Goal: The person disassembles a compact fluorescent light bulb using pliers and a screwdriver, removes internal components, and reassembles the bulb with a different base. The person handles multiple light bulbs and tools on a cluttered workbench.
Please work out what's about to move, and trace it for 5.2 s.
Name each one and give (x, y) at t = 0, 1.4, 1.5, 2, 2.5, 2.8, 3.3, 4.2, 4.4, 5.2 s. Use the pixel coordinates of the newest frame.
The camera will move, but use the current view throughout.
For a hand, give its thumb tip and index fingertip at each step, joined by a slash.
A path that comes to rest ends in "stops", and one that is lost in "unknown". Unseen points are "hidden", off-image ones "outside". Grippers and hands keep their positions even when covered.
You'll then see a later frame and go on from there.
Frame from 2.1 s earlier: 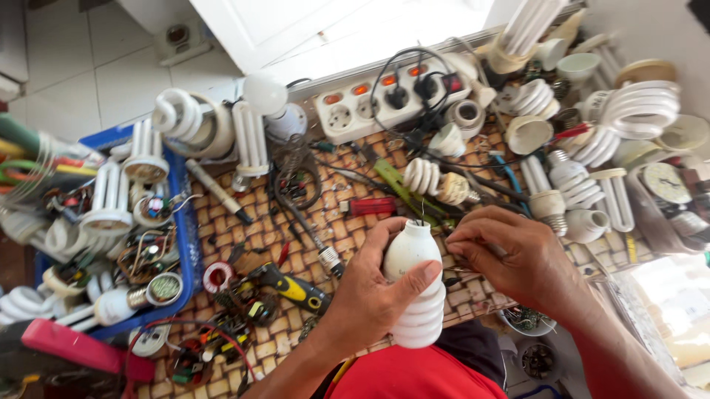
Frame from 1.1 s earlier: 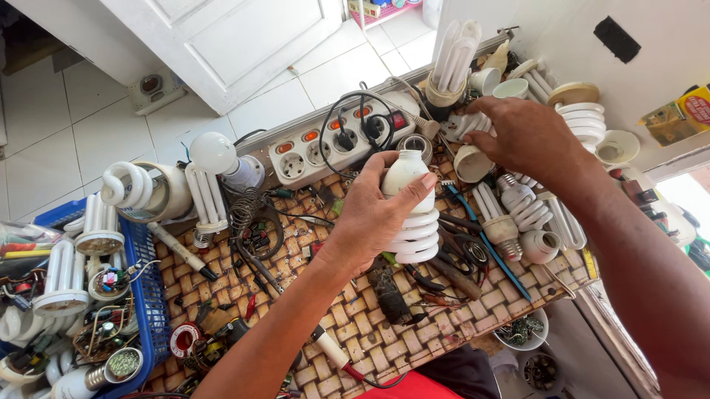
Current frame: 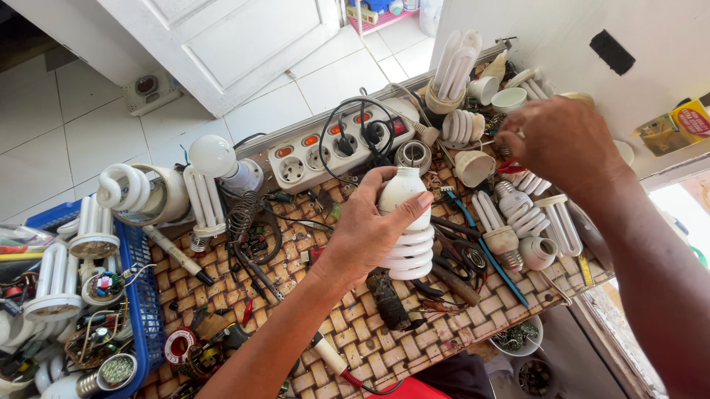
large white spiral CFL bulb: (407, 224) (360, 279) (368, 282) (347, 349) (338, 388) (336, 394) (342, 382) (329, 398) (324, 396) (330, 391)
metal screw base: hidden (523, 133) (505, 150) (398, 250) (372, 263) (364, 269) (374, 255) (373, 259) (366, 263) (371, 274)
left hand: (428, 197)/(412, 181) (372, 257)/(372, 222) (381, 267)/(380, 223) (367, 351)/(364, 278) (348, 379)/(359, 308) (348, 377)/(361, 325) (339, 344)/(361, 315) (324, 361)/(352, 325) (318, 359)/(345, 326) (326, 357)/(346, 333)
right hand: (496, 135)/(505, 134) (493, 133)/(507, 133) (477, 157)/(485, 150) (416, 263)/(392, 225) (387, 273)/(356, 243) (382, 277)/(356, 256) (390, 253)/(362, 243) (377, 262)/(368, 247) (370, 277)/(359, 245) (363, 294)/(362, 257)

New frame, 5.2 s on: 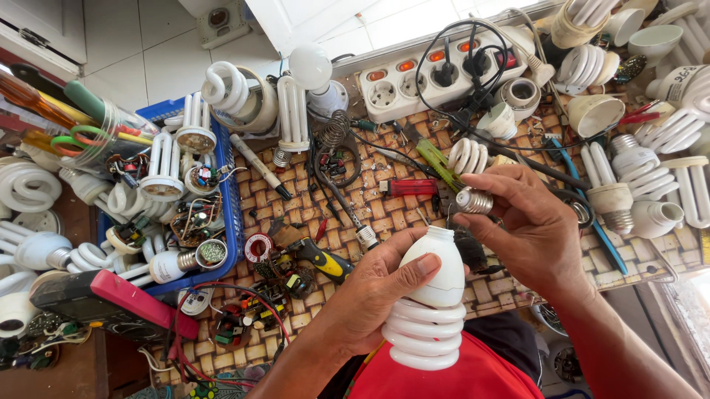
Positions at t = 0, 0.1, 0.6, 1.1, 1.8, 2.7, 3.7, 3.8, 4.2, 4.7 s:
large white spiral CFL bulb: (429, 297) (430, 297) (440, 302) (448, 291) (441, 276) (441, 270) (406, 273) (405, 272) (403, 278) (413, 274)
metal screw base: (474, 201) (472, 203) (476, 193) (469, 186) (464, 194) (452, 197) (444, 217) (442, 223) (439, 242) (451, 245)
left hand: (435, 261)/(446, 250) (438, 262)/(446, 252) (450, 269)/(463, 246) (457, 255)/(470, 239) (439, 228)/(448, 246) (429, 220)/(441, 241) (433, 279)/(421, 229) (433, 285)/(418, 230) (441, 294)/(410, 236) (450, 278)/(415, 239)
right hand: (460, 220)/(468, 180) (459, 222)/(468, 181) (471, 208)/(467, 177) (488, 191)/(466, 170) (478, 196)/(463, 187) (462, 207)/(449, 187) (447, 234)/(437, 202) (447, 239)/(436, 207) (445, 260)/(430, 225) (460, 266)/(448, 230)

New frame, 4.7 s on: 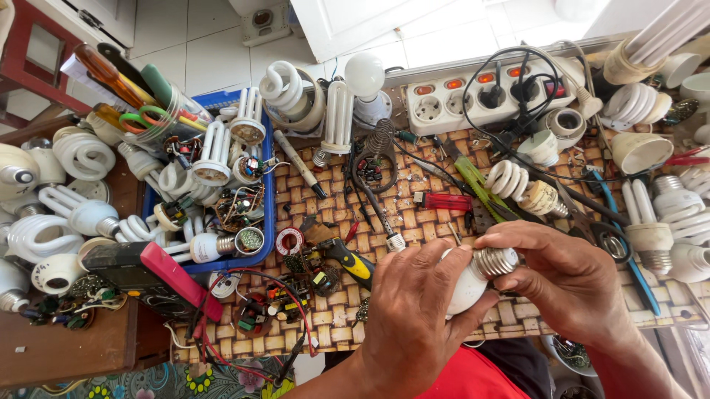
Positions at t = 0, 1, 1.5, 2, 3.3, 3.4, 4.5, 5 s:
large white spiral CFL bulb: (460, 284) (532, 266) (526, 265) (506, 281) (461, 260) (463, 260) (468, 260) (450, 254)
metal screw base: (496, 260) (647, 216) (651, 232) (626, 246) (544, 239) (548, 243) (605, 232) (514, 225)
left hand: (496, 292)/(468, 249) (613, 273)/(580, 228) (610, 269)/(578, 228) (582, 281)/(554, 237) (489, 229)/(464, 222) (492, 231)/(465, 222) (510, 237)/(486, 199) (530, 246)/(536, 218)
right hand: (503, 282)/(493, 245) (664, 231)/(678, 210) (654, 252)/(654, 240) (656, 261)/(634, 229) (575, 244)/(528, 223) (578, 247)/(528, 226) (619, 216)/(578, 230) (568, 235)/(532, 222)

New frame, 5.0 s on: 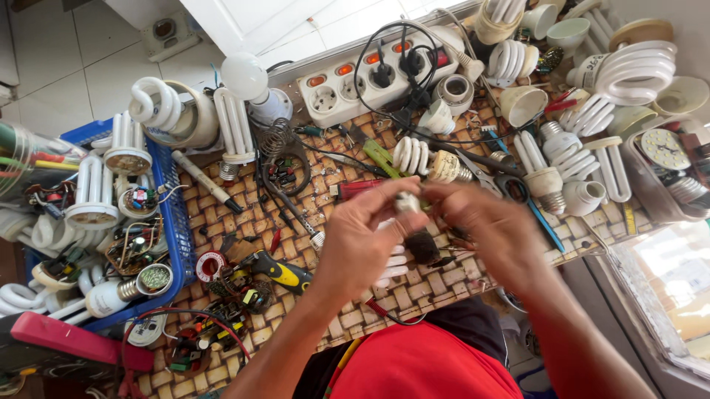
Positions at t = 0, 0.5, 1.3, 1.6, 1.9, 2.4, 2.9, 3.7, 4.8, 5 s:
metal screw base: (407, 203) (414, 192) (396, 191) (347, 208) (298, 224) (248, 230) (198, 216) hidden hidden hidden
knife with brown handle: hidden (471, 210) (528, 166) (438, 210) (397, 230) (394, 209) (401, 206) (345, 207) (373, 199) (373, 198)
U-tube CFL bulb: (233, 126) (233, 126) (233, 126) (233, 126) (233, 126) (233, 126) (233, 126) (233, 126) (225, 141) (219, 144)
left hand: (422, 221)/(422, 192) (426, 180)/(435, 197) (388, 174)/(400, 154) (329, 198)/(335, 186) (291, 220)/(295, 205) (258, 231)/(244, 210) (218, 220)/(197, 201) (204, 193)/(205, 172) (203, 206)/(182, 173) (196, 205)/(177, 175)
right hand: (456, 201)/(428, 195) (475, 227)/(485, 206) (547, 193)/(557, 171) (446, 229)/(446, 206) (394, 240)/(387, 227) (395, 228)/(391, 207) (402, 225)/(399, 202) (336, 226)/(321, 201) (369, 216)/(359, 191) (370, 216)/(360, 190)

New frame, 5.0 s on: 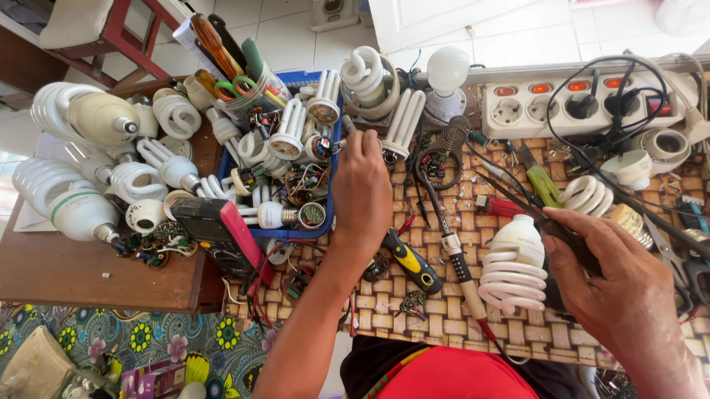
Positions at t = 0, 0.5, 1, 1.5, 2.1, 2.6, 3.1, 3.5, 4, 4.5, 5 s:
large white spiral CFL bulb: (515, 265) (515, 265) (515, 265) (515, 265) (523, 263) (527, 288) (547, 337) (559, 340) (561, 347) (552, 353) (559, 354)
shiny metal screw base: hidden (423, 205) (443, 213) (564, 237) (559, 252) (622, 252) (597, 249) (600, 258) (594, 263) (589, 266) (590, 268)
knife with brown handle: (546, 225) (543, 240) (624, 242) (662, 216) stops
left hand: (374, 168)/(375, 137) (414, 217)/(426, 186) (434, 221)/(438, 204) (558, 245)/(549, 227) (543, 243)/(508, 233) (550, 287)/(533, 231) (558, 311)/(575, 276) (562, 307)/(582, 292) (556, 303)/(578, 300) (554, 315)/(576, 307) (556, 311)/(578, 305)
right hand: (555, 242)/(555, 212) (549, 261)/(544, 230) (608, 243)/(613, 216) (592, 262)/(590, 222) (558, 262)/(563, 241) (623, 261)/(622, 231) (627, 242)/(576, 230) (628, 251)/(581, 240) (619, 259)/(573, 252) (616, 257)/(564, 255) (616, 263)/(566, 256)

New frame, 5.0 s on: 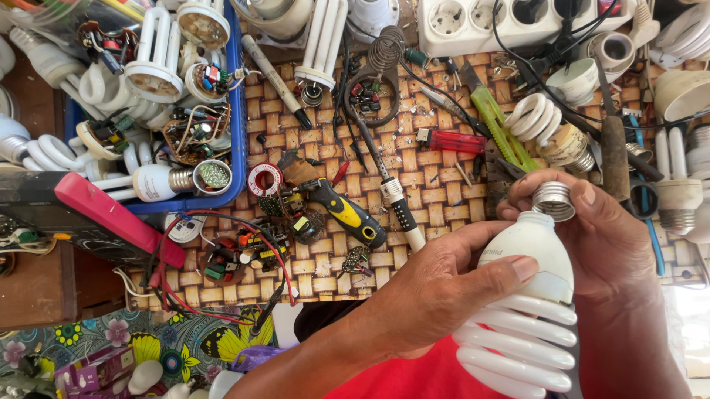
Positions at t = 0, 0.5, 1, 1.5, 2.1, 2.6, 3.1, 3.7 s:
large white spiral CFL bulb: (521, 303) (520, 305) (521, 305) (522, 301) (521, 299) (518, 295) (505, 293) (459, 317)
shiny metal screw base: (554, 201) (553, 203) (552, 201) (550, 202) (548, 204) (543, 203) (532, 204) (478, 241)
left hand: (527, 264)/(544, 248) (528, 265)/(546, 252) (528, 268)/(544, 249) (530, 265)/(546, 253) (531, 264)/(545, 250) (526, 261)/(541, 249) (517, 264)/(531, 244) (469, 330)/(468, 243)
right hand: (585, 193)/(525, 189) (583, 196)/(529, 192) (583, 190)/(526, 189) (580, 194)/(523, 190) (577, 195)/(523, 191) (570, 200)/(522, 189) (549, 205)/(512, 192) (490, 258)/(466, 221)

